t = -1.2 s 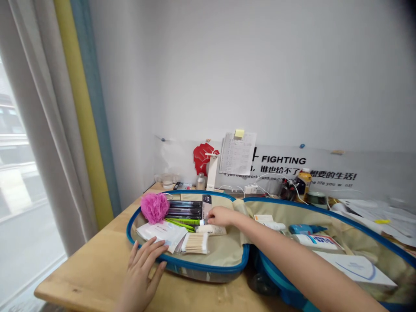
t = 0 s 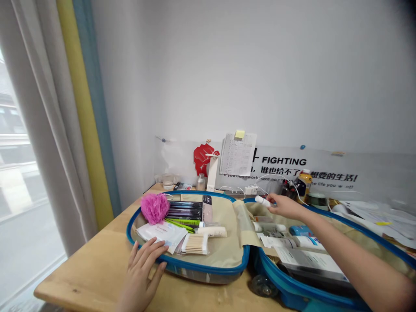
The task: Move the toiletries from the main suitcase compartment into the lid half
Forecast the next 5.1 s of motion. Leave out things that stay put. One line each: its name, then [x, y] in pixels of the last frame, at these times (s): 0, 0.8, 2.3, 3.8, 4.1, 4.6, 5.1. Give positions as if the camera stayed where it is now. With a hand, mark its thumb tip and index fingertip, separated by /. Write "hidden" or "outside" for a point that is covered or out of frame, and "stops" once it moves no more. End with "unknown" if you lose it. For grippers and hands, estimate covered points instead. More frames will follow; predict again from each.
small white bottle with gray label: [263, 201] [215, 218] [211, 221] stops
short white tube with narrow cap: [278, 243] hidden [275, 241] [214, 213] stops
long white lotion tube: [268, 227] [268, 227] [268, 227] [268, 227] [268, 227] [267, 225] [266, 215]
right hand: [263, 208]/[264, 205] [215, 222]/[216, 216] [282, 244]/[283, 241] [249, 200]/[252, 199] [276, 231]/[278, 227] [272, 227]/[273, 224] [273, 206]/[289, 218]

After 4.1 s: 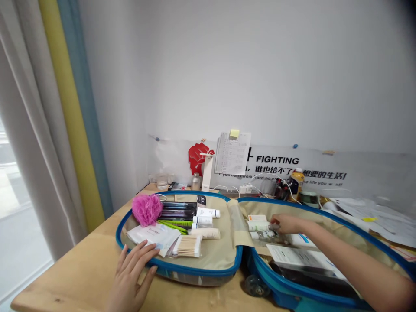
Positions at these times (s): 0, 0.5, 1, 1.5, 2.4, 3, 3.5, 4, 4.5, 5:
long white lotion tube: [260, 226] [259, 225] [258, 215] [188, 203] [174, 214] stops
clear bottle with green label: [265, 235] [265, 235] [265, 235] hidden hidden [264, 234] [264, 223] [192, 211] [170, 222] [175, 224]
right hand: [269, 230]/[271, 226] [265, 226]/[267, 223] [266, 205]/[282, 216] [195, 204]/[199, 204] [202, 198]/[204, 195] [268, 239]/[264, 231] [272, 228]/[269, 222] [202, 218]/[201, 208] [172, 230]/[174, 219] [239, 212]/[243, 210]

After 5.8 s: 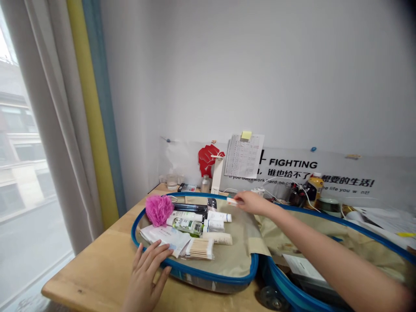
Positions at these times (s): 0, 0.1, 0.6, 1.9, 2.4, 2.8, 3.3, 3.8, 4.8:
small white and orange box: [233, 201] [220, 205] [217, 209] stops
small clear packet of swabs: hidden hidden hidden hidden hidden [278, 245] [277, 242] [268, 230] [274, 225]
right hand: [233, 206]/[235, 202] [219, 210]/[221, 204] [218, 212]/[219, 206] [239, 200]/[242, 197] unknown

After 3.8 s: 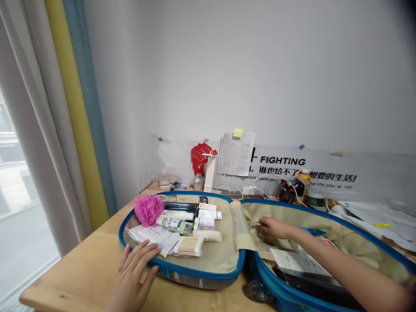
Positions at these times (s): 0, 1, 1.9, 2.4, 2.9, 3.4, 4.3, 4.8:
small clear packet of swabs: [258, 225] [262, 220] [214, 244] stops
long white printed carton: [298, 263] [298, 263] [298, 263] [298, 263] [298, 255] [196, 187] [178, 204] [178, 204]
right hand: [255, 230]/[257, 228] [260, 227]/[265, 226] [219, 244]/[218, 236] [320, 263]/[295, 250] [329, 259]/[301, 244] [207, 193]/[207, 183] [203, 197]/[202, 192] [342, 300]/[305, 280]

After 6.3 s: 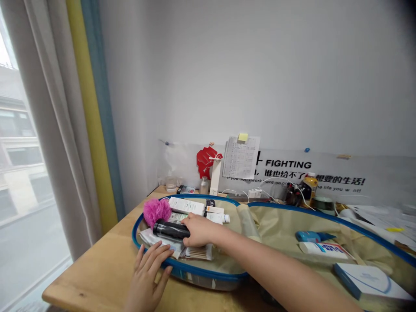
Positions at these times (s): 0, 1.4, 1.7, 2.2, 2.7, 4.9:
small blue bottle: [313, 237] [307, 237] [307, 236] [226, 206] [176, 216] [182, 217]
right hand: [184, 244]/[181, 227] [299, 232]/[306, 234] [318, 239]/[311, 234] [230, 211]/[229, 205] [175, 217]/[180, 214] unknown

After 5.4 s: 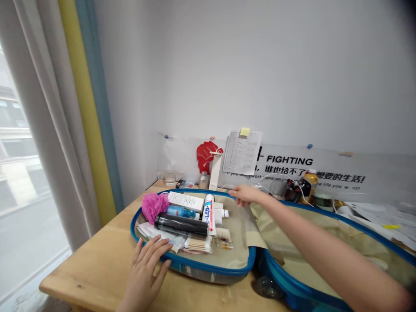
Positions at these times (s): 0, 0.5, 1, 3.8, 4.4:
flat white and blue box: [366, 278] [366, 278] hidden [148, 197] [148, 197]
blue suitcase with beige lining: [256, 240] [256, 240] [256, 240] [200, 230] [195, 228]
left hand: [164, 257]/[170, 246] [164, 257]/[170, 247] [164, 257]/[170, 244] [140, 255]/[139, 250] [131, 219]/[136, 210]

